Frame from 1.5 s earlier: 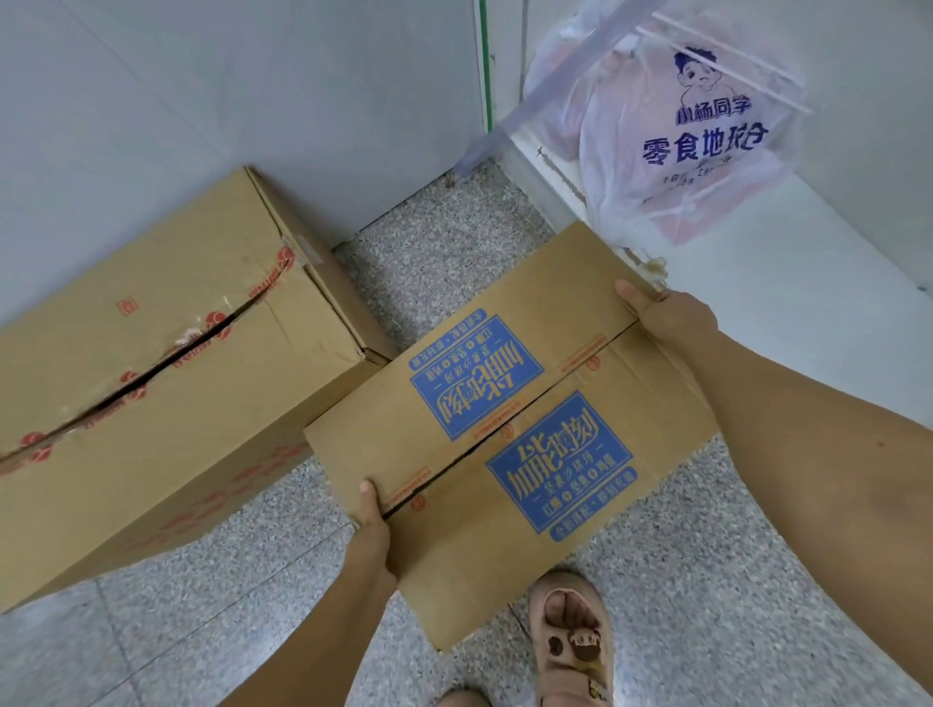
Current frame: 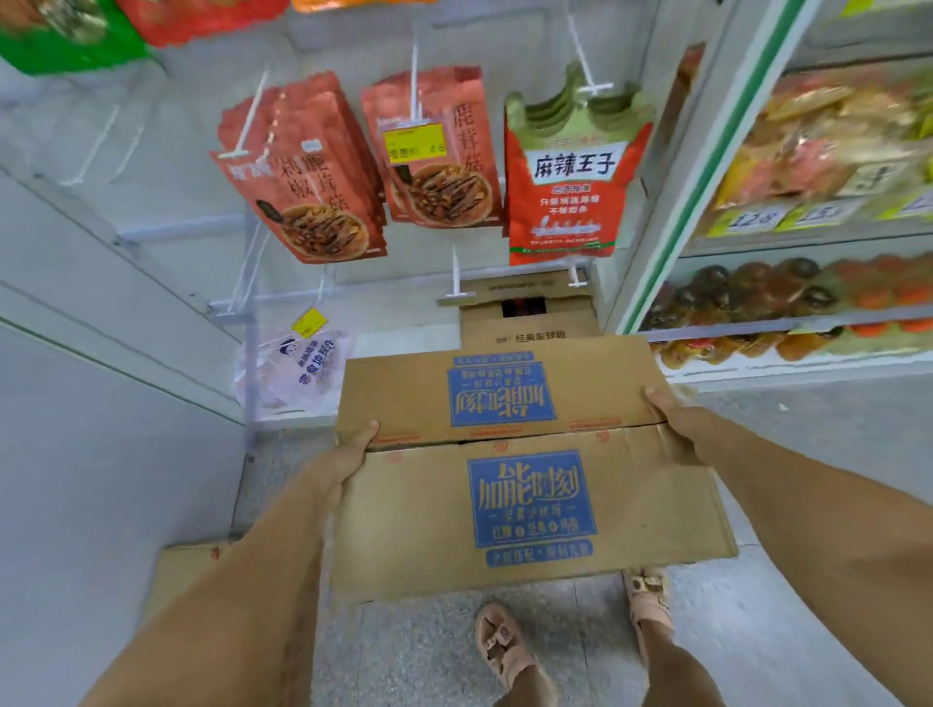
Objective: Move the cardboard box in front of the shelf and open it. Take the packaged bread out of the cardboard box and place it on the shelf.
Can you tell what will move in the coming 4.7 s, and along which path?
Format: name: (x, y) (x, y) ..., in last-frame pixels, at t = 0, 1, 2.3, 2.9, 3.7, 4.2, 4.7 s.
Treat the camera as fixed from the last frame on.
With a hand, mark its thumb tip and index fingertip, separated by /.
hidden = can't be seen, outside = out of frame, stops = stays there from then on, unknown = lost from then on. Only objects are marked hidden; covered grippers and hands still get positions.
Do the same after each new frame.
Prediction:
cardboard box with blue labels: (522, 464) (817, 408) (735, 441) (728, 430) (735, 449) (738, 433) (729, 443)
left hand: (381, 421)/(388, 442) (709, 345)/(699, 375) (672, 417)/(658, 437) (657, 412)/(653, 430) (712, 461)/(697, 452) (727, 462)/(713, 453) (664, 459)/(636, 436)
right hand: (640, 385)/(669, 415) outside (810, 403)/(824, 424) (821, 398)/(820, 420) (781, 472)/(759, 457) (811, 445)/(803, 434) (827, 452)/(842, 431)

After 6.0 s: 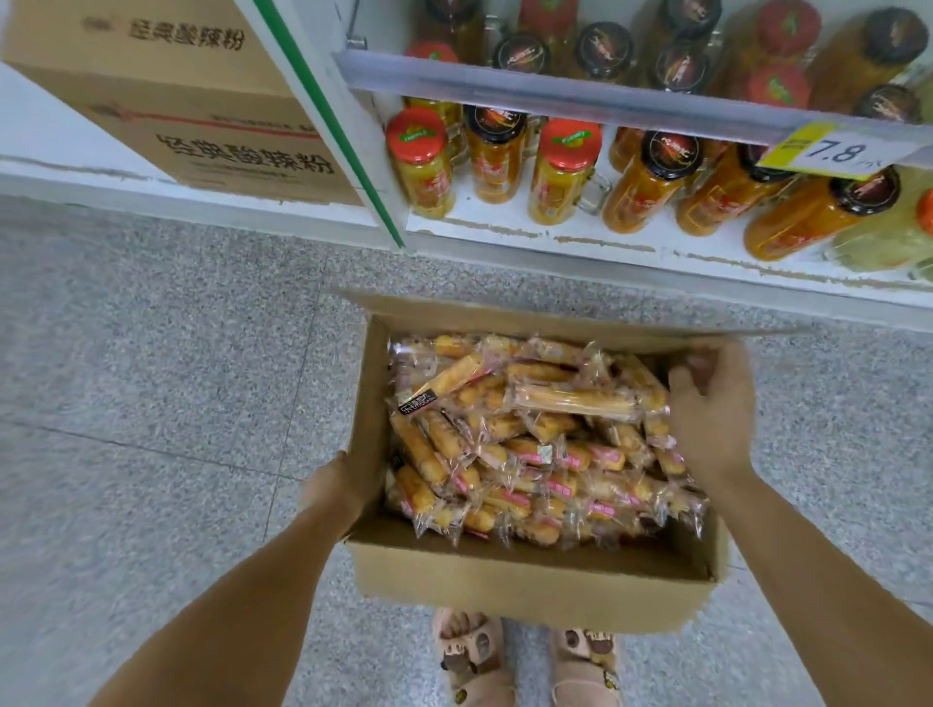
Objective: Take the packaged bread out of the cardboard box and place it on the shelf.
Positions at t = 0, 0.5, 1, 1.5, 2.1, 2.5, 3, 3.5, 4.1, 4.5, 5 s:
cardboard box with blue labels: (536, 459) (502, 479) (526, 439) (576, 412) stops
wrapped bread stick: (442, 385) (442, 385) (442, 385) (442, 385) (503, 323) (526, 287) hidden hidden hidden hidden hidden
wrapped bread stick: (573, 399) (573, 399) (573, 399) (605, 318) (665, 306) hidden hidden hidden hidden hidden hidden
left hand: (354, 467)/(345, 465) (321, 460)/(318, 464) (354, 394)/(347, 412) (460, 314)/(464, 283) (475, 368)/(457, 351) (448, 330)/(449, 324) unknown
right hand: (673, 364)/(681, 345) (595, 359)/(619, 343) (622, 332)/(621, 305) (610, 362)/(613, 308) (616, 338)/(616, 319) (735, 282)/(715, 302) unknown

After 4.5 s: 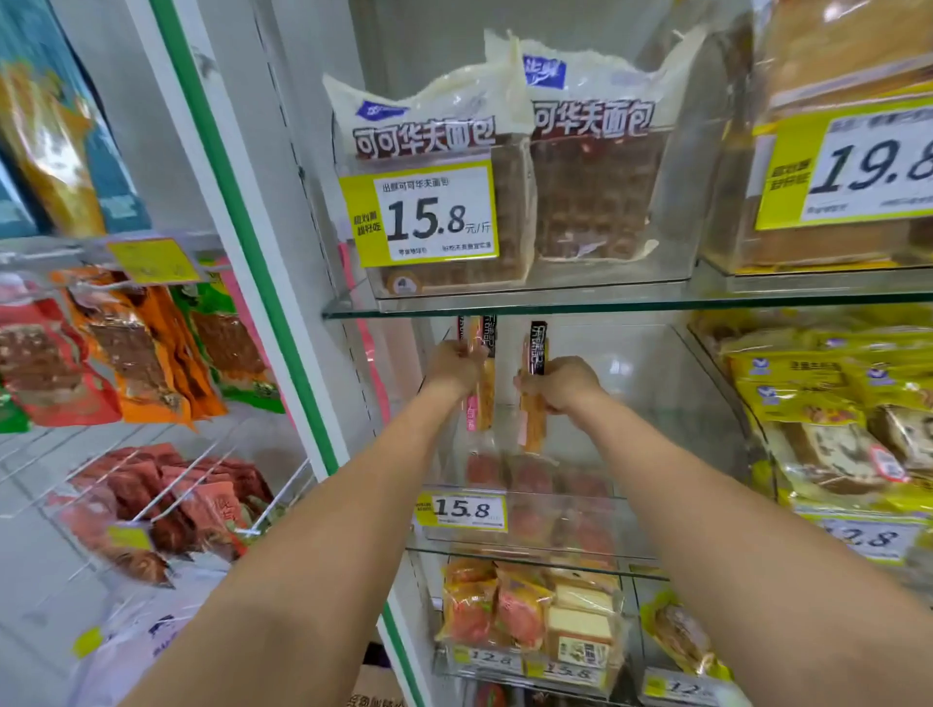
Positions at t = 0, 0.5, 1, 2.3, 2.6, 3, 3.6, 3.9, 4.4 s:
wrapped bread stick: (480, 379) (481, 375) (475, 370) (459, 361) (459, 376) stops
wrapped bread stick: (534, 386) (508, 371) (500, 367) (500, 354) stops
left hand: (481, 347)/(480, 351) (467, 367)/(476, 378) (474, 402)/(475, 404) (473, 395)/(477, 400) (525, 564)/(506, 599) outside outside outside outside
right hand: (511, 376)/(530, 388) (492, 367)/(500, 372) (492, 363)/(503, 358) (512, 356)/(532, 359) (542, 504)/(585, 563) outside outside outside outside

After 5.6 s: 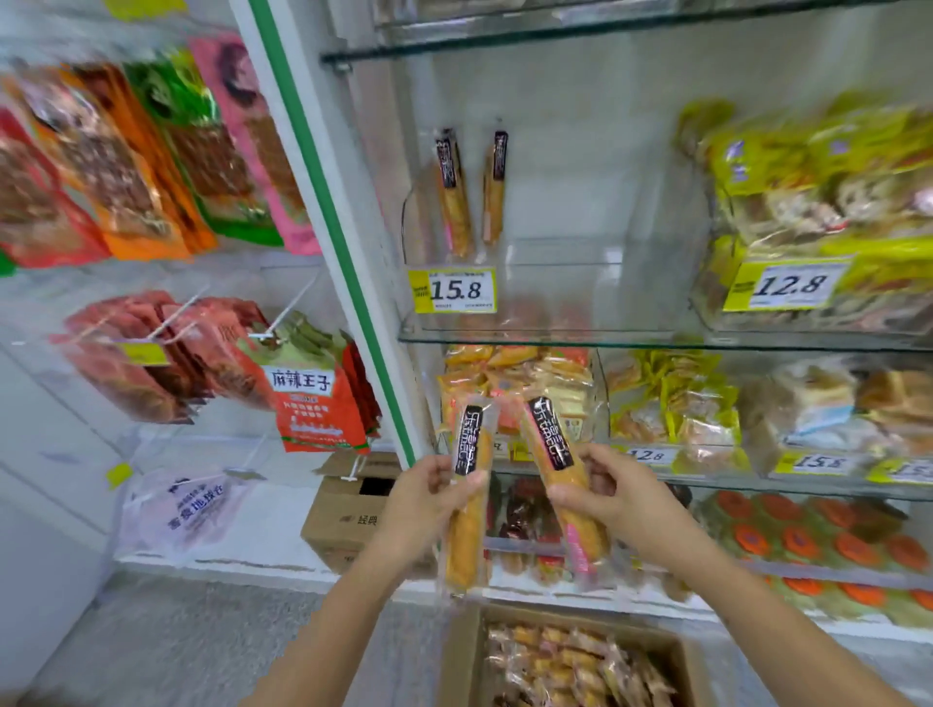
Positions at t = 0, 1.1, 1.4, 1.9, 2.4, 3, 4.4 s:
wrapped bread stick: (466, 499) (529, 182) (525, 184) (515, 184) stops
wrapped bread stick: (564, 484) (575, 183) (562, 192) (543, 191) (542, 190) (541, 180) (541, 180)
left hand: (483, 475)/(473, 470) (543, 174)/(518, 152) (538, 176)/(514, 176) (508, 193)/(502, 195) (512, 192)/(508, 195) (547, 257)/(531, 288) outside
right hand: (548, 492)/(552, 470) (577, 188)/(577, 173) (562, 183)/(576, 180) (543, 179)/(557, 178) (539, 177)/(553, 198) (551, 206)/(591, 251) outside/(512, 705)

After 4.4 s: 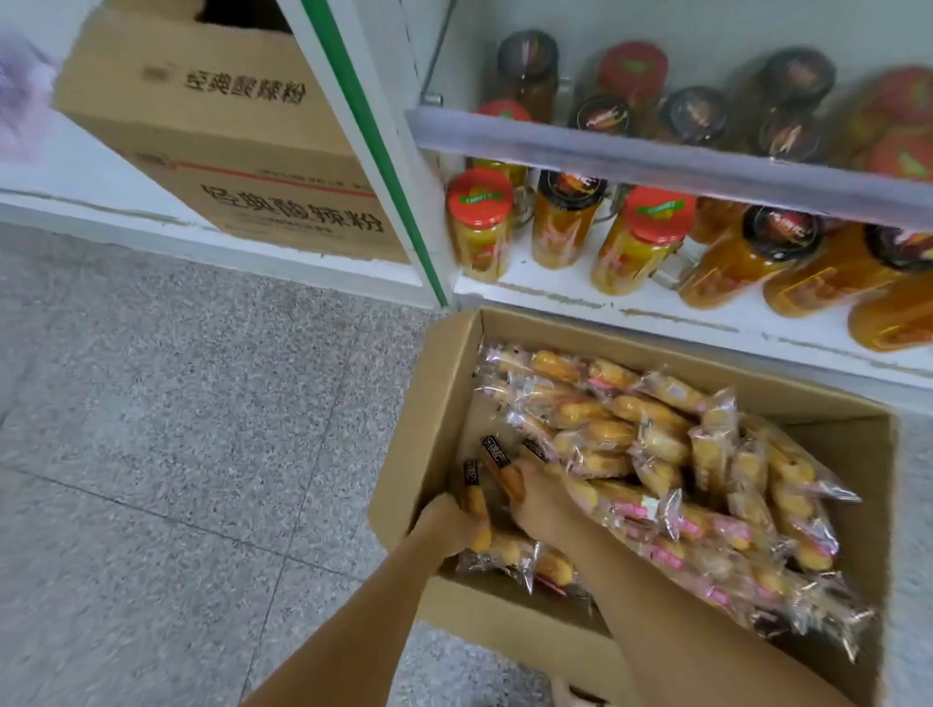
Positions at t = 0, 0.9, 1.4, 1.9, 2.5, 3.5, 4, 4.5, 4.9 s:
wrapped bread stick: (475, 507) (467, 436) hidden hidden hidden hidden hidden hidden hidden
wrapped bread stick: (507, 474) (646, 392) hidden hidden hidden hidden hidden hidden hidden
left hand: (480, 510)/(465, 514) (607, 679)/(526, 508) unknown
right hand: (514, 506)/(513, 463) (699, 482)/(745, 418) unknown

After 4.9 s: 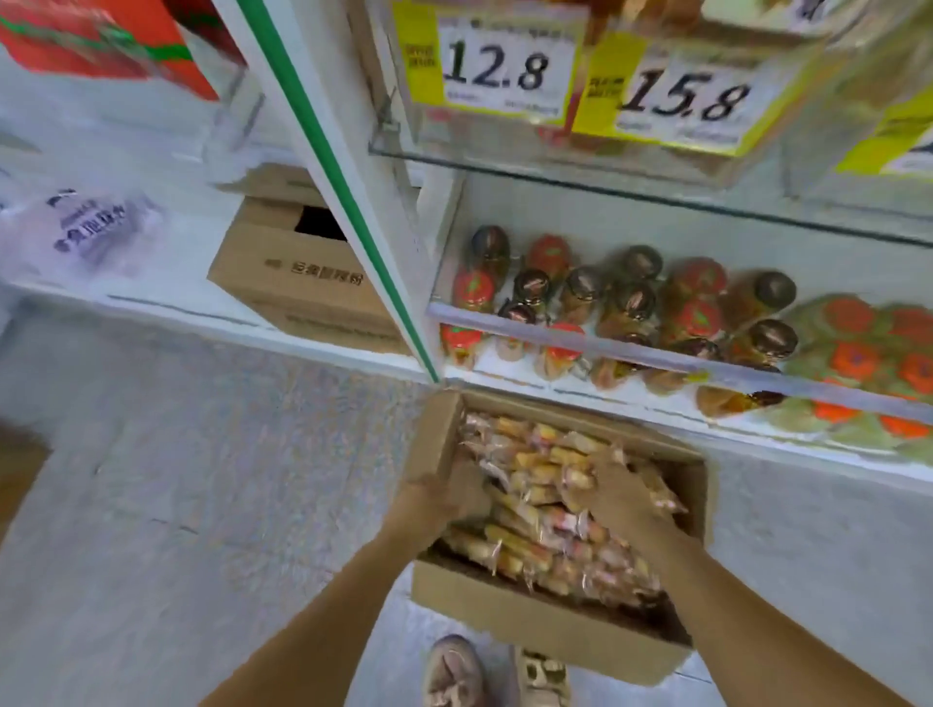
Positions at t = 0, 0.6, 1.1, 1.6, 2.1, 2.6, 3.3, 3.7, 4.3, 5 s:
wrapped bread stick: hidden (478, 548) (462, 546) (465, 499) (456, 351) hidden hidden hidden hidden hidden
wrapped bread stick: hidden (499, 537) (523, 564) (561, 508) (846, 342) hidden hidden hidden hidden hidden
left hand: (458, 495)/(446, 486) (481, 534)/(467, 532) (461, 541)/(464, 535) (482, 499)/(481, 512) (513, 398)/(496, 383) unknown
right hand: (572, 486)/(587, 465) (512, 547)/(512, 536) (498, 557)/(521, 571) (551, 529)/(563, 495) (751, 357)/(815, 369) unknown

